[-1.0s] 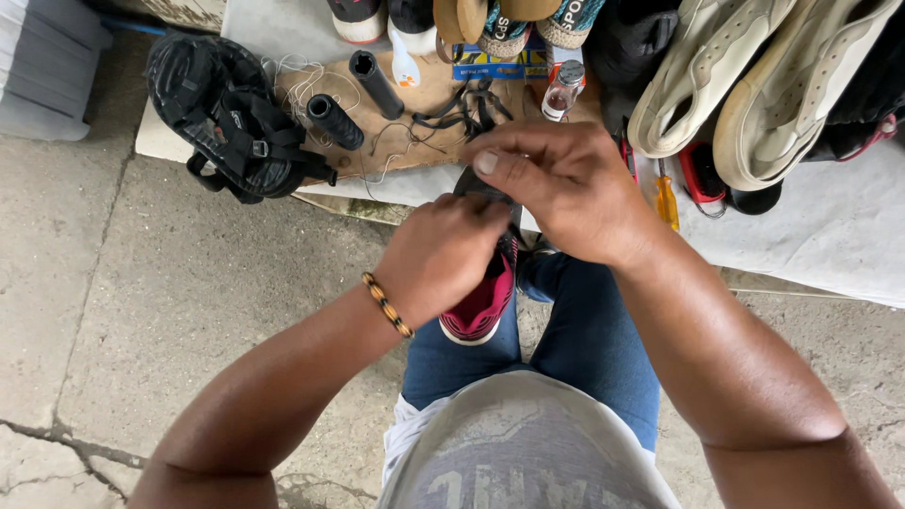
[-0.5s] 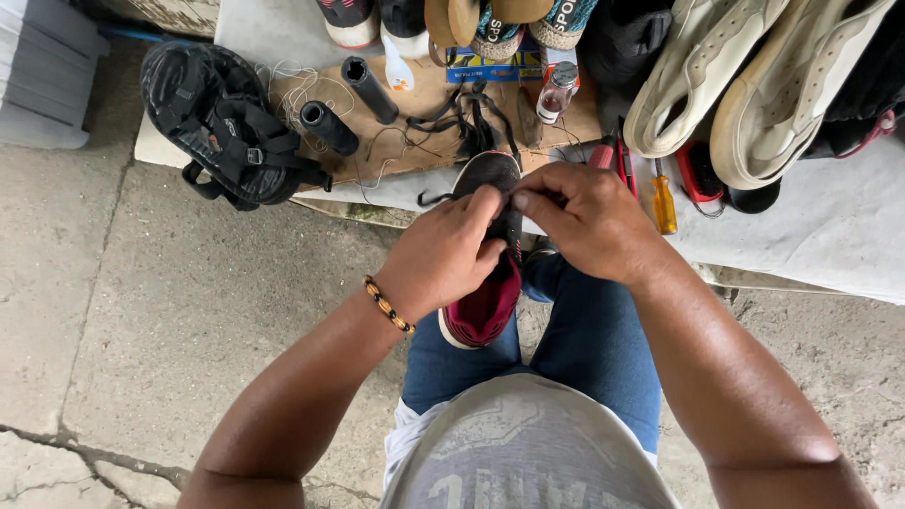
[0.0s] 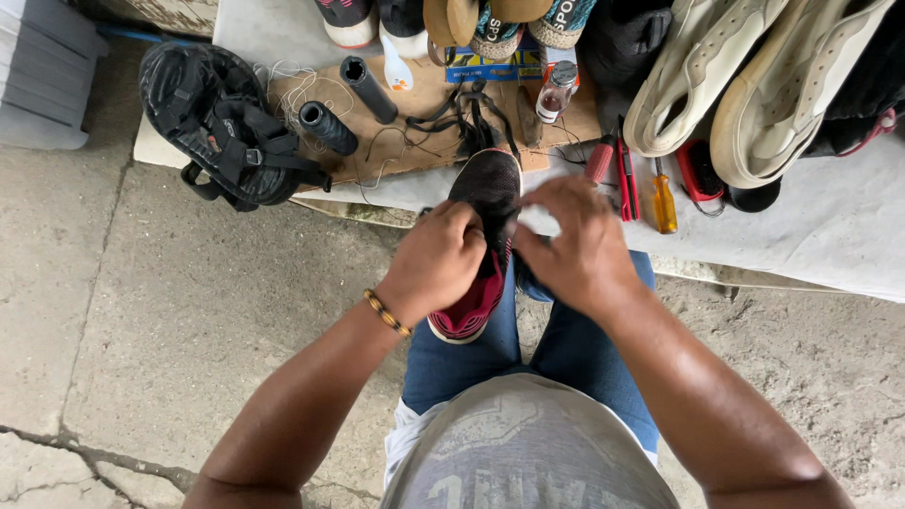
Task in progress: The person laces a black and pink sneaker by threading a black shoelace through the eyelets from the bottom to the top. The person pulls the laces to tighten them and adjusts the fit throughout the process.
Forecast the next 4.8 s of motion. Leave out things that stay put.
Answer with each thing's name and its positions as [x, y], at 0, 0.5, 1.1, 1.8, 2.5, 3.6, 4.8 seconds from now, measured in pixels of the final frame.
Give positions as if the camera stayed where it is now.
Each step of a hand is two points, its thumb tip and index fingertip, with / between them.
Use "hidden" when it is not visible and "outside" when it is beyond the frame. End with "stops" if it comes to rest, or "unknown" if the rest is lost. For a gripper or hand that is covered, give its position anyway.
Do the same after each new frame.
black shoelace: [498, 229] [490, 243] [491, 258] [482, 250] [481, 239] [498, 239] [483, 256]
left hand: [474, 233]/[472, 227] [488, 232]/[491, 232] [436, 252]/[440, 248] [441, 233]/[445, 231] [459, 221]/[462, 221] [496, 251]/[500, 241] [470, 258]/[488, 252]
right hand: [517, 222]/[522, 189] [506, 243]/[507, 235] [533, 258]/[532, 270] [516, 252]/[506, 251] [517, 237]/[511, 243] [500, 255]/[513, 239] [494, 259]/[499, 249]

